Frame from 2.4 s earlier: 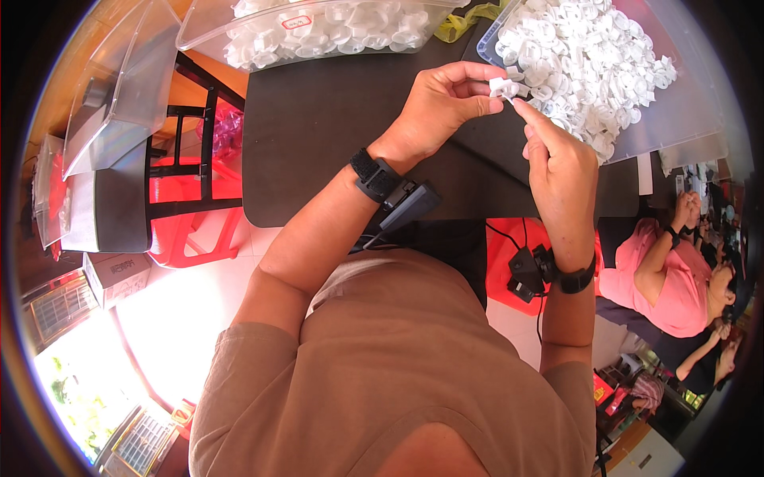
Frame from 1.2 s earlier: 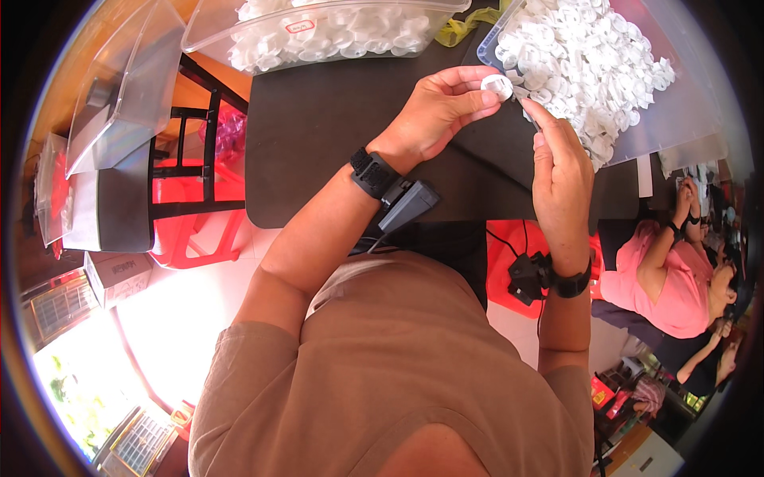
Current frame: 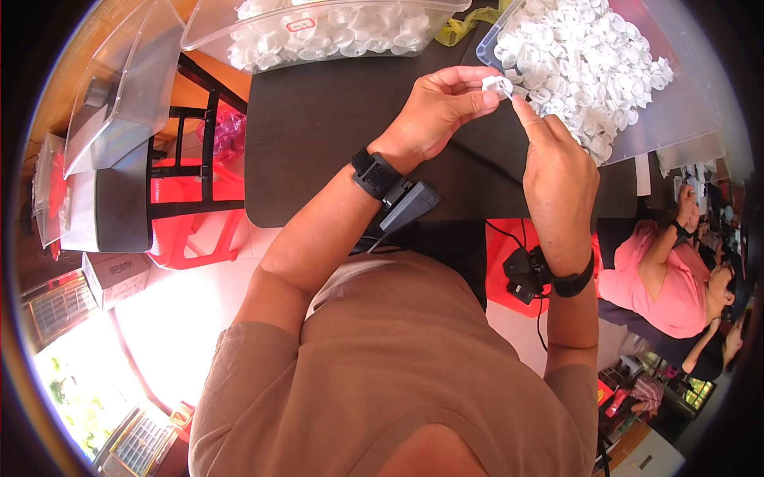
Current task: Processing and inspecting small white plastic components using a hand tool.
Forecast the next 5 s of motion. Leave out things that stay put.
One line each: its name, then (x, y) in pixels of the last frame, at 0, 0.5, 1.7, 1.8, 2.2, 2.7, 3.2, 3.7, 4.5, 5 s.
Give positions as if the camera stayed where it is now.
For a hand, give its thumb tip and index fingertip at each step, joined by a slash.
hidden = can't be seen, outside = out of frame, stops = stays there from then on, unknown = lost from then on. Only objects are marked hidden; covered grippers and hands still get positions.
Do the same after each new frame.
thin metal hand tool: (510, 97) (510, 98) (511, 95) (511, 96) (509, 93) (509, 89) (505, 93) (543, 103) (534, 84) (532, 77)
right hand: (541, 140)/(521, 97) (540, 138)/(525, 106) (540, 132)/(523, 98) (539, 131)/(523, 98) (538, 134)/(521, 98) (533, 127)/(519, 93) (535, 131)/(517, 98) (533, 116)/(537, 85) (525, 95)/(518, 86) (525, 90)/(515, 83)

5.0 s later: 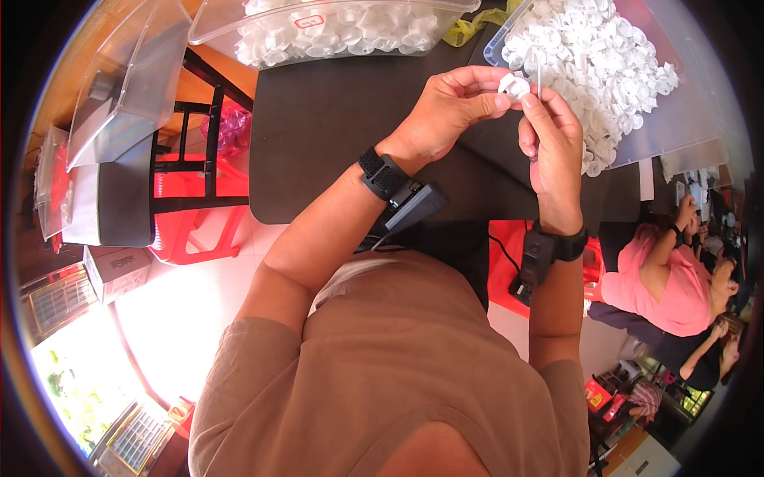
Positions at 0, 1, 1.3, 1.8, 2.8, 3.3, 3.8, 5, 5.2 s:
thin metal hand tool: (540, 83) (512, 97) (512, 94) (513, 92) (516, 102) (604, 151) (563, 149) (530, 96) (532, 102)
small white plastic component: (514, 87) (506, 87) hidden hidden (510, 96) (511, 9) hidden hidden hidden
small white plastic component: (559, 127) (559, 127) (559, 127) (559, 127) (559, 127) (559, 127) (552, 145) (510, 101) (502, 89)
right hand: (532, 97)/(522, 89) (547, 139)/(527, 104) (548, 133)/(529, 100) (546, 129)/(535, 99) (547, 127)/(538, 112) (594, 139)/(596, 131) (550, 145)/(555, 138) (524, 103)/(515, 110) (533, 118)/(521, 114)

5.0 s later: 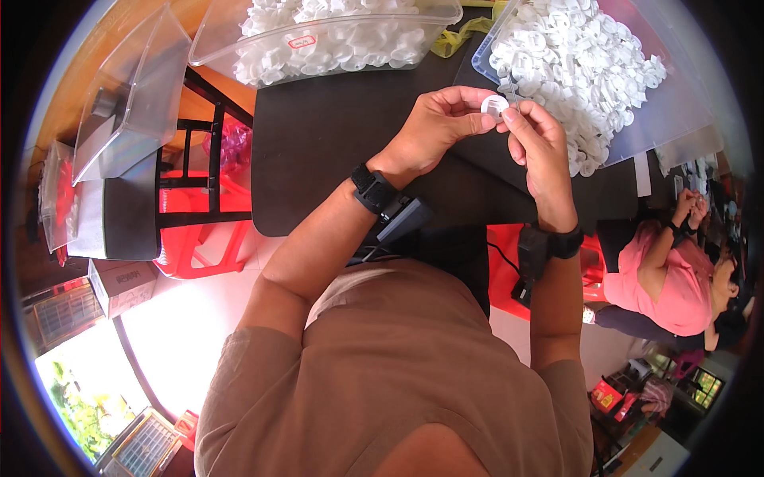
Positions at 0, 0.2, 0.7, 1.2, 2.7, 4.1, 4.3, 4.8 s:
thin metal hand tool: (516, 101) (519, 107) (505, 105) (502, 105) (501, 111) (496, 108) (494, 114) (523, 99)
small white plastic component: (494, 109) (487, 97) (484, 94) (485, 95) (488, 108) (486, 102) (484, 107) (497, 113)
left hand: (488, 120)/(495, 97) (483, 111)/(486, 88) (482, 108)/(483, 85) (483, 109)/(485, 86) (485, 121)/(492, 98) (483, 114)/(489, 95) (483, 117)/(488, 99) (484, 114)/(495, 95)
right hand: (511, 109)/(503, 117) (520, 122)/(509, 120) (523, 134)/(512, 109) (523, 133)/(511, 107) (533, 131)/(515, 113) (525, 133)/(509, 110) (524, 140)/(508, 117) (506, 118)/(506, 111)

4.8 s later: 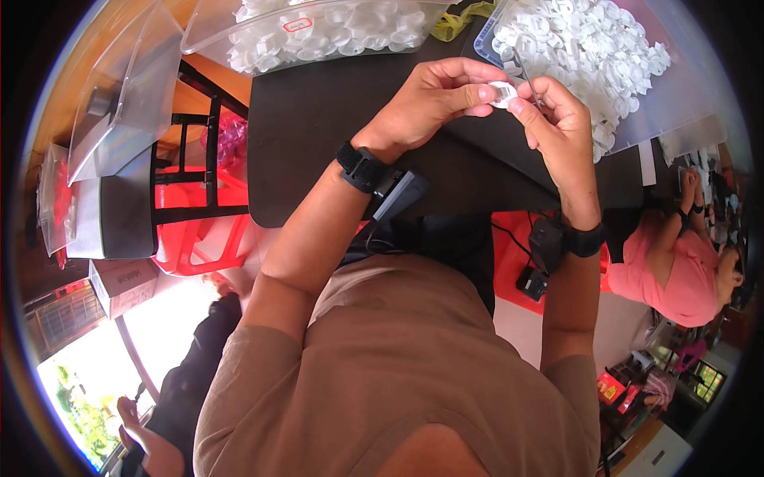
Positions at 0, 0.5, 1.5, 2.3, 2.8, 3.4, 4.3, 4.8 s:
thin metal hand tool: (529, 81) (534, 80) (512, 102) (509, 101) (502, 111) (521, 77) (479, 112) (477, 118)
small white plastic component: (503, 94) (499, 86) (499, 83) (500, 89) (501, 101) (507, 90) (474, 102) (476, 107)
left hand: (489, 96)/(499, 77) (488, 97)/(498, 70) (489, 96)/(494, 67) (490, 102)/(497, 75) (495, 116)/(501, 91) (496, 104)/(505, 75) (468, 117)/(476, 88) (469, 120)/(477, 96)
right hand: (511, 101)/(511, 94) (517, 94)/(514, 92) (541, 138)/(524, 104) (548, 136)/(525, 102) (532, 128)/(517, 112) (518, 100)/(518, 69) (520, 151)/(494, 113) (514, 145)/(488, 118)

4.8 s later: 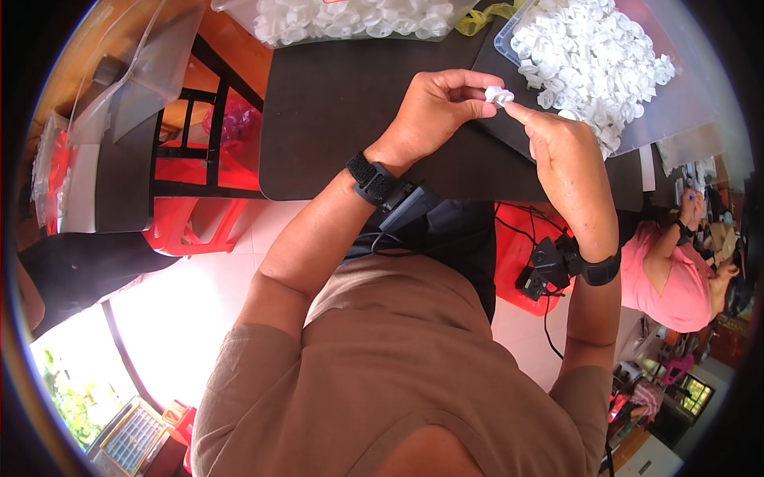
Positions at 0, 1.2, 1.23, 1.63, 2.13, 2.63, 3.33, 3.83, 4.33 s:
thin metal hand tool: (501, 105) (513, 96) (513, 96) (509, 88) (503, 85) (499, 86) (511, 94) (504, 102) (565, 123)
small white plastic component: (499, 97) (496, 81) (496, 81) (495, 78) (490, 76) (487, 78) (500, 79) (505, 94) hidden
small white plastic component: hidden hidden hidden hidden hidden hidden hidden (571, 124) (550, 120)
left hand: (491, 108)/(500, 86) (487, 90)/(492, 65) (487, 90)/(492, 65) (490, 90)/(490, 64) (486, 90)/(485, 63) (484, 90)/(485, 65) (494, 93)/(497, 65) (498, 102)/(503, 80) outside
right hand: (535, 133)/(512, 106) (542, 134)/(524, 94) (543, 135)/(524, 95) (542, 127)/(522, 90) (537, 125)/(519, 89) (535, 125)/(513, 89) (548, 136)/(526, 98) (535, 141)/(518, 107) (552, 119)/(558, 107)

